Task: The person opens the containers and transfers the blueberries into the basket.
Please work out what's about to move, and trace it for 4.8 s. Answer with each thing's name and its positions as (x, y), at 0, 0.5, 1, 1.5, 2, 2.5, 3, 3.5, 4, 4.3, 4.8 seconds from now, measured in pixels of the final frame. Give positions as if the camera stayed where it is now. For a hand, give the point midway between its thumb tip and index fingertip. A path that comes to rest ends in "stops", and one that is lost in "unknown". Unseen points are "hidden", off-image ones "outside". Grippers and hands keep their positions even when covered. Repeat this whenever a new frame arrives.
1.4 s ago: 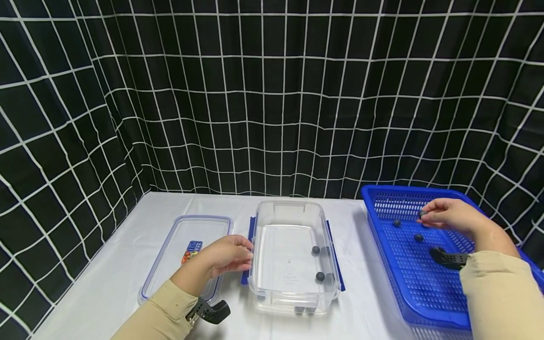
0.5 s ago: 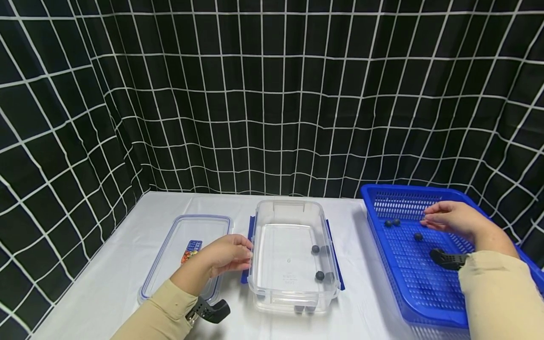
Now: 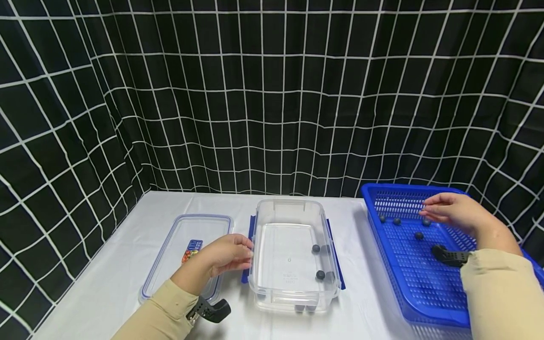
dark blueberry: (262, 297) (262, 297) (262, 297) (262, 297) (262, 297) (262, 297) (262, 297) (262, 297) (264, 296) (266, 282) (271, 259)
right hand: (422, 202) (410, 185) (355, 186) (305, 206) (278, 239) (276, 261) (279, 274) (280, 281) (282, 281) (284, 279) (284, 252)

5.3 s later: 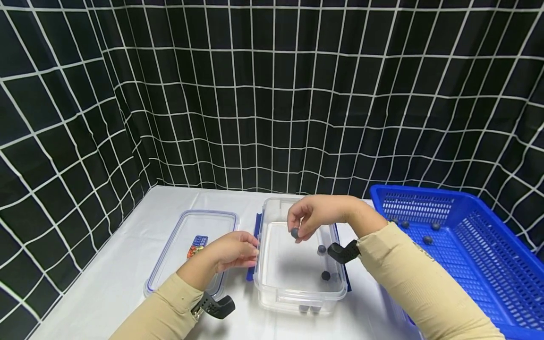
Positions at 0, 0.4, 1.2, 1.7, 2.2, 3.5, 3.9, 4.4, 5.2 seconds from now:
dark blueberry: (295, 232) (326, 214) (404, 209) (431, 218) (441, 220) hidden hidden hidden hidden
right hand: (306, 228) (333, 212) (404, 206) (428, 214) (438, 216) (378, 199) (333, 214) (301, 239) (295, 273)

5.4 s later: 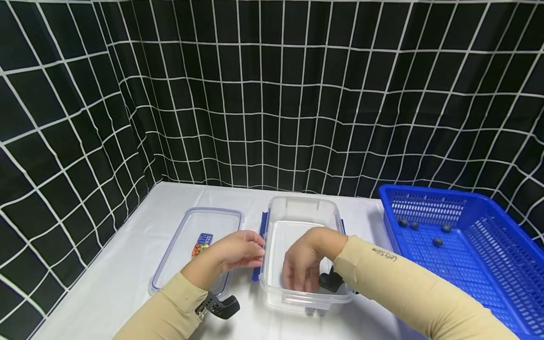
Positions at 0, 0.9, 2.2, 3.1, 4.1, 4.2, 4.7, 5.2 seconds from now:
right hand: (305, 281) (325, 246) (303, 282) (302, 287) (291, 279) (290, 280) (287, 259) (288, 258)

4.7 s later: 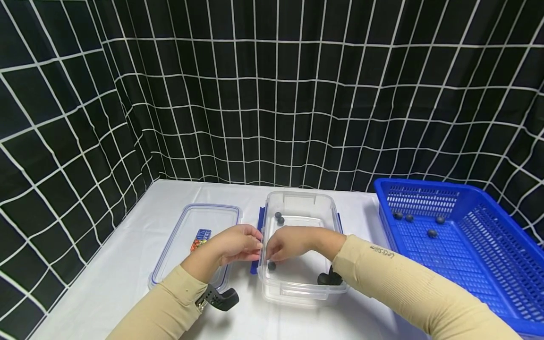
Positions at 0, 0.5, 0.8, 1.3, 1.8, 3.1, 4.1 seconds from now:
dark blueberry: (271, 239) (271, 239) (271, 239) (271, 239) (271, 239) (272, 230) (276, 216)
right hand: (284, 253) (285, 253) (286, 244) (285, 221) (286, 221) (285, 224) (288, 211)

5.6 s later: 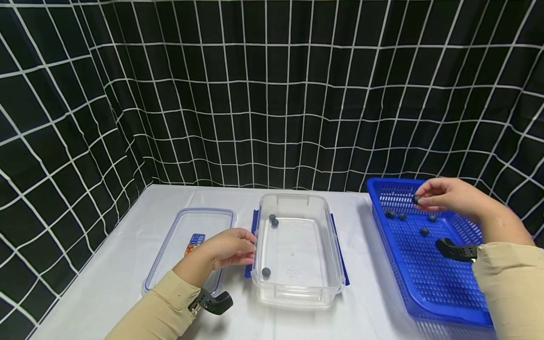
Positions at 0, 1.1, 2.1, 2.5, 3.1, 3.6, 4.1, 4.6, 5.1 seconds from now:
dark blueberry: (416, 199) (435, 214) hidden hidden hidden hidden hidden hidden hidden
dark blueberry: (266, 272) (266, 272) (266, 272) (266, 272) (266, 272) (266, 272) (266, 272) (266, 272) (282, 269)
right hand: (414, 196) (433, 209) (417, 193) (367, 187) (296, 222) (284, 239) (287, 250) (286, 260) (283, 255)

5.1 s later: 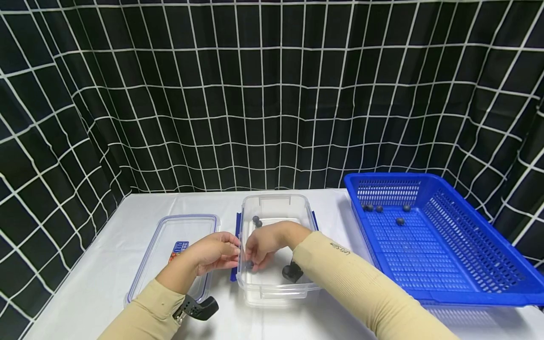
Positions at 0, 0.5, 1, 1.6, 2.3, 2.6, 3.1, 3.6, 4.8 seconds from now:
dark blueberry: (250, 264) (249, 253) (250, 241) (264, 216) (324, 180) (355, 178) (397, 192) (409, 201) (386, 207)
right hand: (267, 255) (263, 247) (267, 234) (279, 212) (332, 180) (359, 178) (398, 188) (409, 198) (402, 177)

